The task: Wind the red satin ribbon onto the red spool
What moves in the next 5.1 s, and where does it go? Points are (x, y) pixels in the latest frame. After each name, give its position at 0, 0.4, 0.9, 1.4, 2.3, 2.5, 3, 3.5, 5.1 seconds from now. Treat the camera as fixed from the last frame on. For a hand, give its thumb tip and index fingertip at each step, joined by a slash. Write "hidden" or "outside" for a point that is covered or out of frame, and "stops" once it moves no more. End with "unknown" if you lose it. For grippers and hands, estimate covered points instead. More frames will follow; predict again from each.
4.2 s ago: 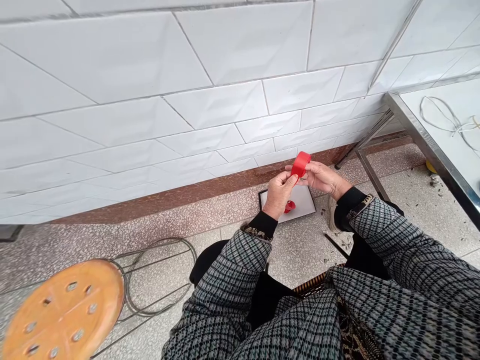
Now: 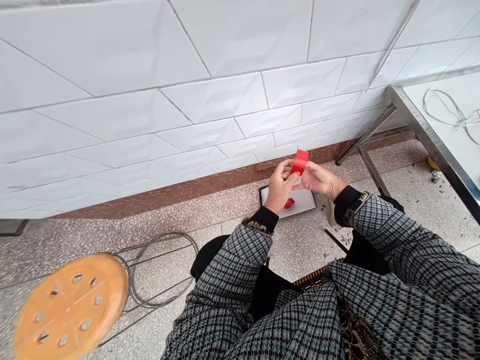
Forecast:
left hand: (300, 172)/(294, 163) (304, 174)/(295, 166) (303, 179)/(297, 173) (300, 173)/(294, 178) (301, 174)/(293, 172) (302, 176)/(297, 165) (305, 179)/(298, 166) (300, 179)/(295, 171) (300, 171)/(298, 183)
right hand: (295, 164)/(291, 166) (296, 168)/(292, 168) (300, 175)/(294, 164) unknown

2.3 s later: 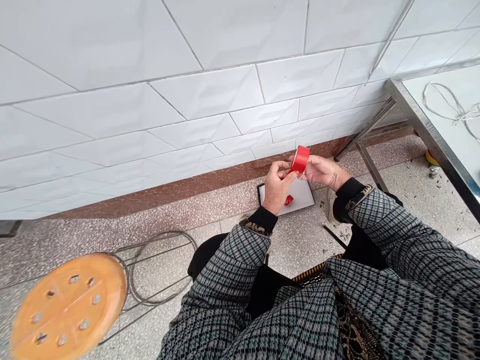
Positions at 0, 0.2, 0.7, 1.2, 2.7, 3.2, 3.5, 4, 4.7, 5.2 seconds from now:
red ribbon spool with white core: (301, 159) (301, 160) (301, 161) (297, 167) (298, 155) (297, 157) (297, 157) (298, 160) (298, 159) (307, 144)
left hand: (299, 171)/(291, 169) (300, 173)/(294, 161) (303, 175)/(296, 162) (298, 176)/(293, 168) (298, 168)/(296, 179) (293, 170)/(292, 178) (294, 169)/(288, 169) (300, 172)/(293, 162) (295, 170)/(288, 163) (295, 168)/(288, 170)
right hand: (296, 161)/(296, 159) (295, 161)/(293, 161) (298, 163)/(294, 164) (296, 171)/(286, 154) (295, 159)/(296, 156) (292, 161)/(291, 161) (292, 161)/(291, 162) (293, 164)/(291, 164) (294, 166)/(291, 150) (300, 149)/(298, 135)

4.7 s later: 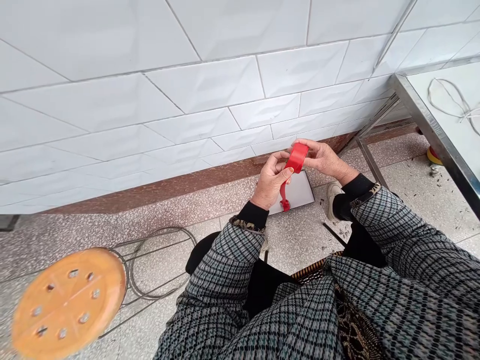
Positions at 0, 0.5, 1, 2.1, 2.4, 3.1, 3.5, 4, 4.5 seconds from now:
red ribbon spool with white core: (298, 156) (308, 140) (302, 148) (298, 155) (298, 157) (296, 162) (300, 147) (301, 149) (300, 157)
red satin ribbon: (289, 172) (292, 163) (291, 167) (292, 173) (291, 182) (290, 179) (291, 169) (292, 169) (293, 182)
left hand: (296, 167)/(288, 160) (295, 165)/(288, 167) (297, 164)/(294, 174) (297, 169)/(293, 155) (299, 173)/(294, 158) (298, 176)/(291, 163) (295, 166)/(287, 166) (297, 166)/(291, 176) (299, 172)/(293, 158)
right hand: (295, 163)/(291, 147) (301, 146)/(298, 131) (297, 152)/(293, 148) (291, 156)/(292, 158) (291, 158)/(291, 162) (293, 165)/(288, 150) (296, 151)/(293, 145) (295, 150)/(294, 150) (293, 158)/(291, 157)

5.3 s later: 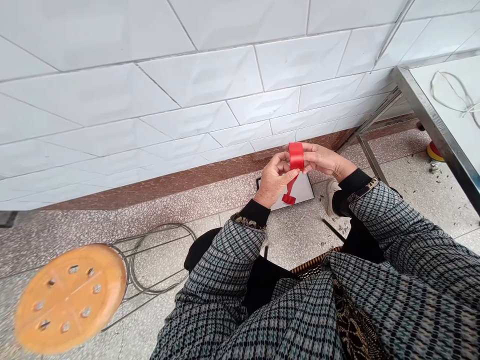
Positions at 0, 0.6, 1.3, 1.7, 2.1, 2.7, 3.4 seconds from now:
red satin ribbon: (292, 181) (289, 170) (289, 177) stops
left hand: (300, 170)/(292, 157) (295, 163)/(289, 167) (295, 166)/(290, 154) (298, 170)/(292, 154) (296, 169)/(290, 158) stops
right hand: (292, 158)/(286, 152) (300, 153)/(294, 140) (288, 155)/(289, 158) (289, 155)/(292, 157) (287, 157)/(295, 162) (287, 160)/(286, 153) (288, 159)/(286, 154)

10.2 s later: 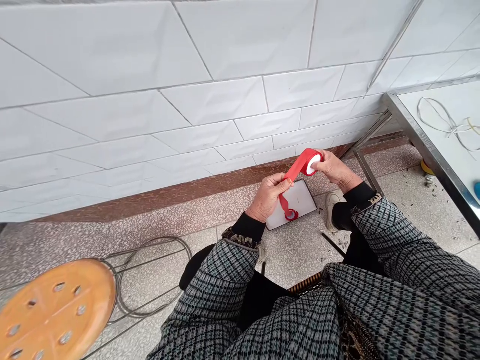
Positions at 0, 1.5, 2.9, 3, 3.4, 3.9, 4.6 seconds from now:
red ribbon spool with white core: (312, 162) (299, 191) (305, 174) (303, 179) (305, 172) (313, 156) (305, 151)
red satin ribbon: (293, 175) (260, 187) (259, 185) (256, 184) (263, 187) (288, 177) (296, 174)
left hand: (294, 179)/(292, 186) (259, 157)/(259, 175) (259, 158)/(260, 177) (253, 156)/(256, 175) (265, 163)/(263, 182) (290, 176)/(291, 187) (304, 164)/(301, 176)
right hand: (311, 166)/(307, 158) (303, 194)/(300, 187) (305, 179)/(307, 169) (304, 183)/(305, 173) (306, 177)/(308, 167) (309, 160)/(309, 151) (302, 153)/(300, 154)

